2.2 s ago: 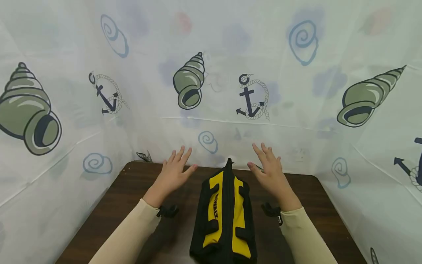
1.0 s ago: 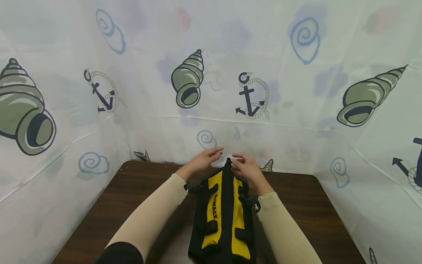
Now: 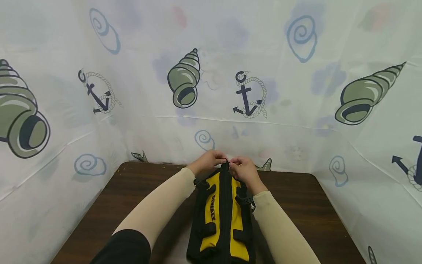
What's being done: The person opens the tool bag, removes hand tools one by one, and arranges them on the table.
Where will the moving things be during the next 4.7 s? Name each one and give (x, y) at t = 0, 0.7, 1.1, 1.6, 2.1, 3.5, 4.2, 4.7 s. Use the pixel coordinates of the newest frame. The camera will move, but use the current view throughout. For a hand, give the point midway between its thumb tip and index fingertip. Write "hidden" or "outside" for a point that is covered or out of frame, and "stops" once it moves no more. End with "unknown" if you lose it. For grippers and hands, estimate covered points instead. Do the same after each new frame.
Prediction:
left hand: (221, 162) (219, 162) (220, 163) (221, 161) (221, 160) (216, 192) (199, 196) (204, 194)
right hand: (223, 164) (221, 175) (221, 196) (221, 222) unknown

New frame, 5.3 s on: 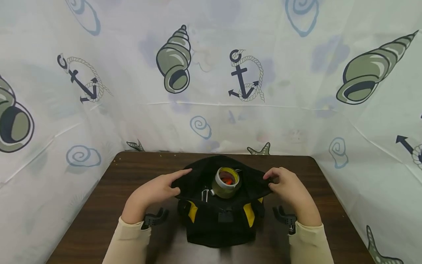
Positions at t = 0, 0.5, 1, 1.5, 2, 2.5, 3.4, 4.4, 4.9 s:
thin white tape roll with yellow core: (228, 178) (228, 178) (228, 178) (228, 178) (228, 178) (226, 177) (224, 178) (237, 166) (273, 154)
right hand: (262, 183) (262, 180) (255, 177) (240, 172) (223, 167) (220, 174) (219, 176) (232, 165) (268, 155)

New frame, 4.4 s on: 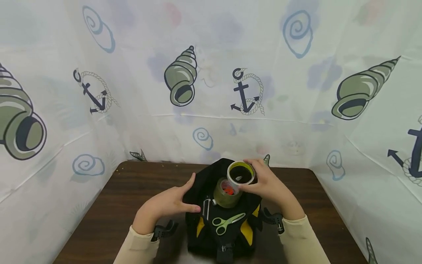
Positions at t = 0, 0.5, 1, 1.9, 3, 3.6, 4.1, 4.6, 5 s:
thin white tape roll with yellow core: (241, 174) (274, 163) (281, 176) (276, 184) (269, 182) stops
right hand: (235, 174) (269, 165) (278, 176) (274, 185) (274, 186) (272, 173) (241, 168) (212, 173) (216, 179)

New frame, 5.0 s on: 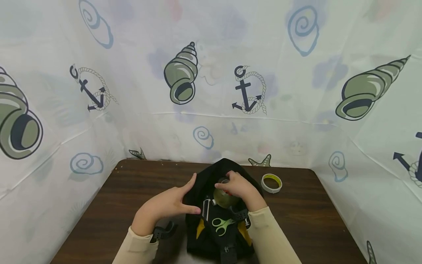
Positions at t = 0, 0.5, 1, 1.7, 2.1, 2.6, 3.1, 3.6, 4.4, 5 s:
wide clear packing tape roll: (226, 194) (225, 193) (223, 193) (221, 194) (217, 191) (224, 181) (246, 170) (283, 168) (306, 181) (295, 183)
right hand: (217, 179) (221, 184) (221, 189) (218, 188) (212, 185) (219, 179) (242, 170) (280, 168) (301, 180) (293, 185)

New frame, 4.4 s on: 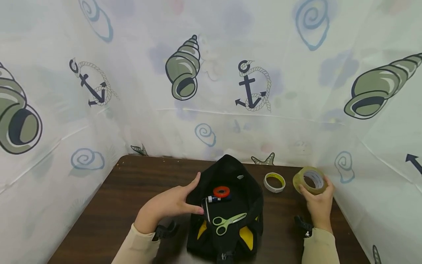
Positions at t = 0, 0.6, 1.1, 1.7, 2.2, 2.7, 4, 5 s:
wide clear packing tape roll: (311, 182) (299, 183) (288, 180) stops
right hand: (305, 180) (297, 185) (288, 183) (287, 181) (289, 178) (287, 169) (246, 173) (212, 177)

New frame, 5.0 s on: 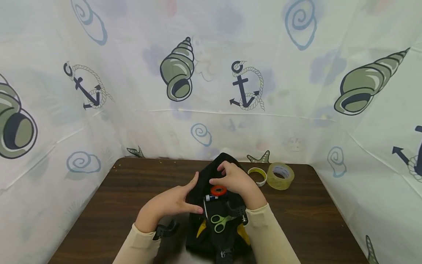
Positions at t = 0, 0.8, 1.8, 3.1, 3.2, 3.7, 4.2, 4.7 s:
small orange tape roll: (218, 191) (218, 191) (216, 194) (219, 181) (221, 180) (234, 173) (276, 163) (310, 163)
right hand: (209, 175) (209, 185) (213, 197) (213, 182) (214, 180) (229, 173) (270, 164) (305, 163)

